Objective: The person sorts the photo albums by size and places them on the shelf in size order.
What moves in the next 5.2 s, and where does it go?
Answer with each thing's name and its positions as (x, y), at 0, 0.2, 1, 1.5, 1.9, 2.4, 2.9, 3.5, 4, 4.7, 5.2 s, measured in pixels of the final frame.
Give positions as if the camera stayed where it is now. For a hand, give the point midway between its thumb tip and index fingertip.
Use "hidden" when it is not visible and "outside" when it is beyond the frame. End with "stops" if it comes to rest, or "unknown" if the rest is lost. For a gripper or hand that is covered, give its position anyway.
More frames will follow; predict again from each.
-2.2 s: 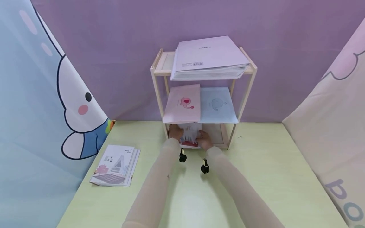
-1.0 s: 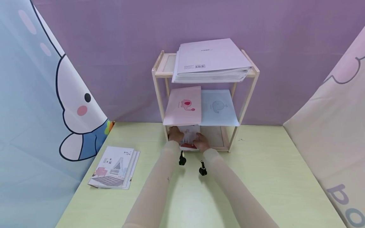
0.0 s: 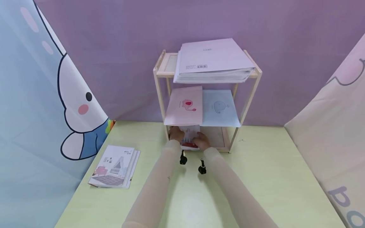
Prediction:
right hand: (194, 136) (194, 137) (192, 140) (195, 141) (198, 145) (198, 150) (195, 154) (187, 158) (178, 158) (169, 162) (161, 162)

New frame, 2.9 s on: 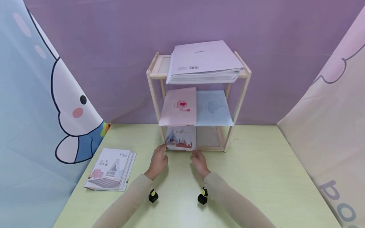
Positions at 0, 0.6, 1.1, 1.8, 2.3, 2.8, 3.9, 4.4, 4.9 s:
left hand: (165, 150) (150, 150) (137, 148) (114, 150) (104, 152) (101, 153) (102, 156) (104, 155) (105, 155)
right hand: (191, 154) (182, 158) (174, 159) (164, 162) (156, 163) (150, 164) (133, 171) stops

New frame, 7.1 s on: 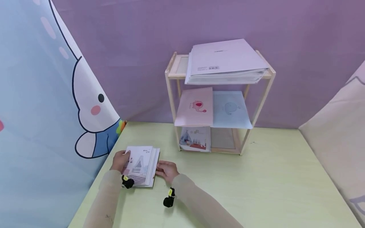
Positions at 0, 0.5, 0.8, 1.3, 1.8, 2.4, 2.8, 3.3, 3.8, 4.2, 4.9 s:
small album stack with canopy and pink chair cover: (139, 166) (144, 167) (147, 168) (154, 169) (158, 169) (165, 170) (170, 169) (175, 171) (180, 173) (185, 172) (194, 171)
left hand: (127, 153) (131, 153) (134, 154) (141, 154) (145, 154) (151, 154) (156, 155) (160, 156) (163, 158) (168, 158) (177, 155)
right hand: (155, 164) (160, 166) (162, 167) (169, 169) (175, 169) (183, 169) (189, 170) (193, 171) (197, 173) (203, 172) (211, 172)

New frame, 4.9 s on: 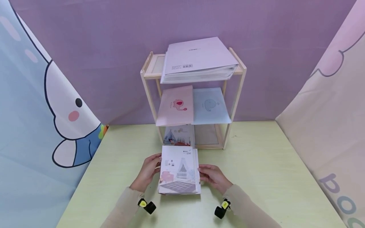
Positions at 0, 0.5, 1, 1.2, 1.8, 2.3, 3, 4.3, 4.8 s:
small album stack with canopy and pink chair cover: (179, 170) (185, 166) (189, 162) (190, 161) (191, 155) (193, 152) (193, 147) (195, 139) (196, 137)
left hand: (161, 156) (166, 153) (171, 150) (172, 148) (174, 144) (176, 142) (177, 138) (180, 129) (181, 126)
right hand: (196, 169) (201, 166) (204, 163) (205, 161) (207, 156) (208, 152) (208, 147) (209, 137) (208, 132)

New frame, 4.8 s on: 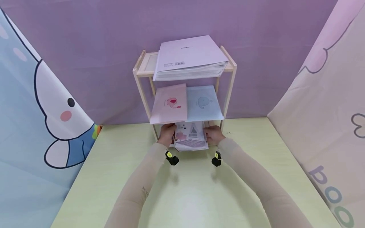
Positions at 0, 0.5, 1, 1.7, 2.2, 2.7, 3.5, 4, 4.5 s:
small album stack with canopy and pink chair cover: (190, 135) (193, 133) (195, 132) (198, 133) (199, 132) (200, 133) (199, 133) (199, 133) hidden
left hand: (175, 124) (177, 120) (181, 118) (185, 121) (187, 124) (188, 124) (190, 127) (189, 128) unknown

